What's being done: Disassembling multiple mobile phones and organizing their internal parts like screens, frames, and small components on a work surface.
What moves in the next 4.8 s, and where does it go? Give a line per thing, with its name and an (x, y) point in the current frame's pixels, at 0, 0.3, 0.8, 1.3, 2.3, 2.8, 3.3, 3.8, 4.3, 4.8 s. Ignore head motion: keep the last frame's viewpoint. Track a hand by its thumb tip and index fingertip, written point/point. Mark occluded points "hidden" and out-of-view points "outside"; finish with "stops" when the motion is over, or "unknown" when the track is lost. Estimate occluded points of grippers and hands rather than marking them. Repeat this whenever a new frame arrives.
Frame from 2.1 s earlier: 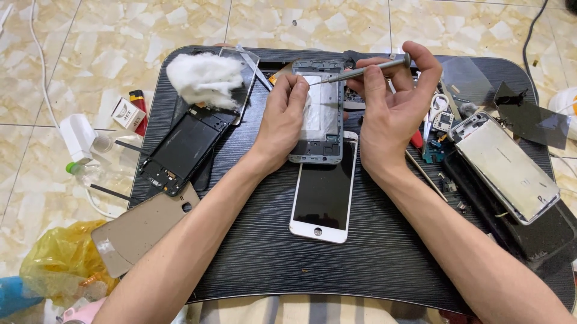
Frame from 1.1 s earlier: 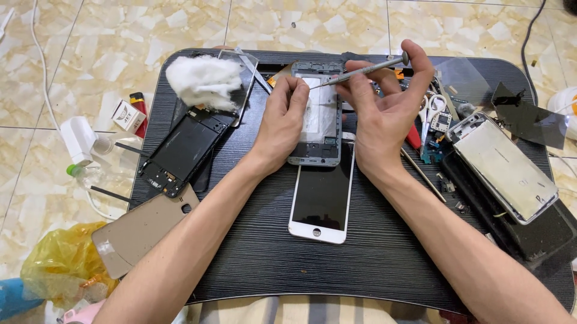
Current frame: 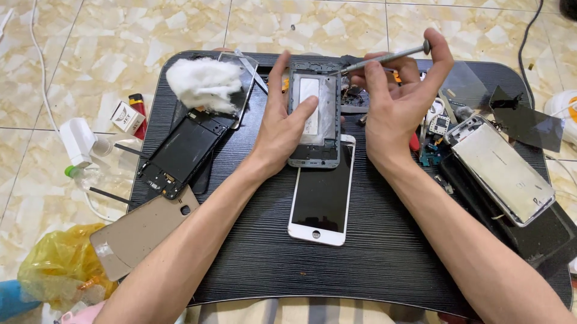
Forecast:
grey phone mid-frame with silver center: (316, 114) (316, 120) (317, 123) (319, 125) (322, 127) (323, 129) stops
grey metal precision screwdriver: (379, 60) (377, 49) (367, 54) (363, 56) (377, 54) (370, 57) stops
left hand: (313, 103)/(287, 51) (315, 112)/(299, 62) (316, 114)/(301, 68) (317, 116)/(302, 68) (320, 118)/(309, 66) (323, 120)/(309, 69) (323, 119)/(312, 69) (324, 121)/(315, 70) stops
right hand: (370, 65)/(427, 32) (363, 55)/(429, 15) (354, 60)/(410, 21) (349, 64)/(404, 24) (365, 65)/(421, 17) (356, 69)/(408, 22) (352, 64)/(407, 20) (355, 67)/(404, 18) (347, 59)/(401, 14) (350, 63)/(404, 13)

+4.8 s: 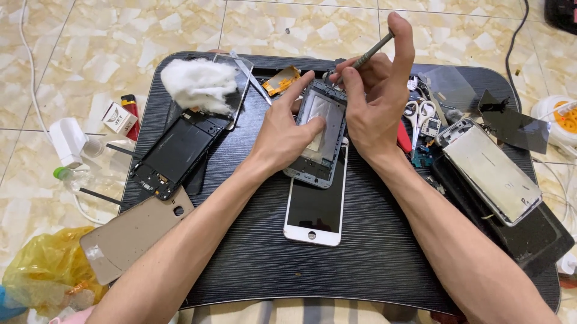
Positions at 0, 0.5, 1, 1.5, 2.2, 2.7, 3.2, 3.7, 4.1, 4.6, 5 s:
grey phone mid-frame with silver center: (318, 133) (318, 134) (316, 135) (316, 134) (316, 129) (287, 99) stops
grey metal precision screwdriver: (363, 59) (364, 61) (365, 63) (371, 64) (376, 72) (350, 100) (330, 112) (329, 111) (324, 113) (328, 110) (328, 110)
left hand: (319, 124)/(311, 75) (319, 125)/(312, 76) (318, 126)/(310, 76) (317, 125)/(310, 74) (309, 97)/(307, 101) (267, 78)/(265, 79) (264, 83)/(262, 82) stops
right hand: (343, 67)/(396, 20) (344, 63)/(398, 21) (345, 67)/(404, 26) (351, 68)/(411, 28) (357, 73)/(420, 38) (327, 113)/(391, 63) (313, 130)/(345, 81) (314, 127)/(346, 78) (308, 127)/(336, 87) (311, 128)/(346, 73) (310, 127)/(342, 72)

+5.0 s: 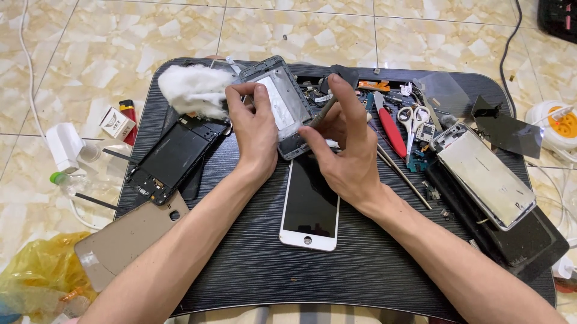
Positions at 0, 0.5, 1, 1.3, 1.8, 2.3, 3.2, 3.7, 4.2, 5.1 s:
grey metal precision screwdriver: (320, 116) (322, 116) (325, 115) (326, 114) (325, 116) (318, 121) (318, 122) (320, 117) (323, 113) (339, 107)
right hand: (303, 132)/(333, 79) (308, 137)/(337, 83) (315, 137)/(342, 81) (315, 136)/(343, 78) (316, 136)/(343, 81) (312, 141)/(328, 92) (316, 141)/(332, 88) (300, 142)/(333, 83) (304, 135)/(336, 82) (323, 128)/(366, 67)

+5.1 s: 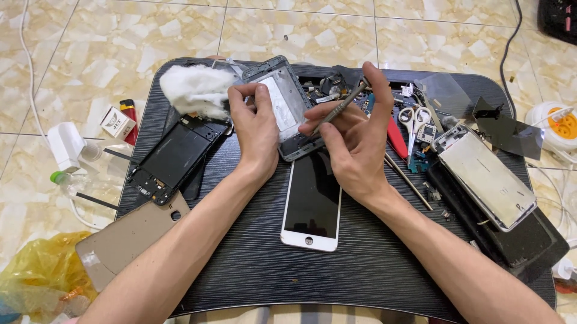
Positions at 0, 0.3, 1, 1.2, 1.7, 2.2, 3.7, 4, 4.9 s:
grey phone mid-frame with silver center: (283, 107) (289, 110) (342, 96) (336, 100) (324, 99) (296, 92) (299, 104) (306, 104) (343, 82)
grey metal precision screwdriver: (340, 107) (362, 112) (378, 98) (374, 102) (362, 104) (342, 110) (339, 113) (345, 110) (379, 98)
left hand: (262, 89)/(262, 90) (262, 87)/(268, 90) (304, 91)/(310, 88) (315, 99)/(321, 95) (298, 92)/(310, 89) (278, 89)/(291, 97) (273, 88)/(278, 93) (293, 91)/(294, 94) (301, 96)/(302, 90)
right hand: (324, 127)/(368, 67) (355, 103)/(370, 72) (363, 99)/(376, 78) (359, 100)/(370, 80) (352, 97)/(359, 79) (325, 117)/(332, 90) (320, 115)/(332, 84) (330, 113)/(337, 85) (364, 98)/(379, 75)

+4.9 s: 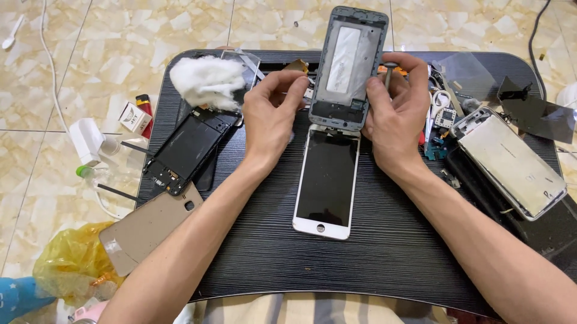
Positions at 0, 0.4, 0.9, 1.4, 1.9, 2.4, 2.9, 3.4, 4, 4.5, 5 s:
grey phone mid-frame with silver center: (349, 68) (365, 61) (362, 59) (288, 85) (277, 82) (279, 83) (280, 83) (281, 83) (282, 83) (278, 81) (266, 74)
grey metal precision screwdriver: (388, 83) (400, 78) (399, 77) (345, 87) (354, 95) (338, 95) (339, 99) (341, 97) (340, 98) (375, 104) (307, 121)
left hand: (305, 84)/(306, 79) (302, 114)/(303, 110) (286, 93)/(291, 83) (278, 66)/(307, 57) (254, 62)/(292, 53) (253, 61)/(295, 54) (256, 62)/(295, 53) (256, 63)/(298, 54) (255, 63)/(298, 54) (248, 56)/(290, 48) (232, 50)/(281, 39)
right hand: (372, 83)/(388, 58) (384, 76)/(405, 51) (383, 73)/(405, 49) (340, 86)/(345, 61) (375, 62)/(363, 73) (361, 77)/(357, 80) (362, 78)/(358, 82) (364, 74)/(360, 79) (365, 75)/(359, 81) (392, 56)/(374, 74) (307, 131)/(308, 127)

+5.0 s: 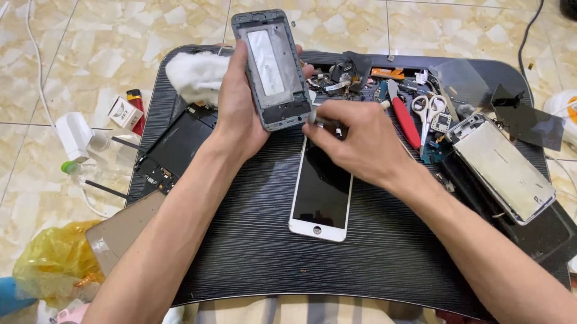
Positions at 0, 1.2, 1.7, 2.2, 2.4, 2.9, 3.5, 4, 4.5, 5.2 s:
grey phone mid-frame with silver center: (271, 70) (254, 72) (311, 108) (334, 133) (332, 143) (337, 150) (334, 139) (344, 165) (338, 164) (337, 163)
grey metal precision screwdriver: (312, 120) (329, 128) (357, 111) (372, 106) (372, 108) (381, 114) (399, 111) (386, 119) (378, 123) (362, 139)
left hand: (239, 44)/(288, 36) (221, 44)/(266, 34) (314, 65)/(317, 79) (348, 113)/(314, 77) (355, 145)/(317, 88) (347, 185)/(334, 88) (316, 177)/(343, 113) (298, 174)/(365, 156) (293, 142)/(353, 117) (325, 101)/(325, 98)
right hand: (311, 130)/(313, 126) (332, 127)/(330, 122) (356, 110)/(347, 105) (366, 103)/(368, 84) (366, 110)/(366, 88) (360, 106)/(361, 96) (381, 89)/(384, 106) (373, 100)/(373, 110) (369, 105)/(372, 115) (352, 116)/(353, 121)

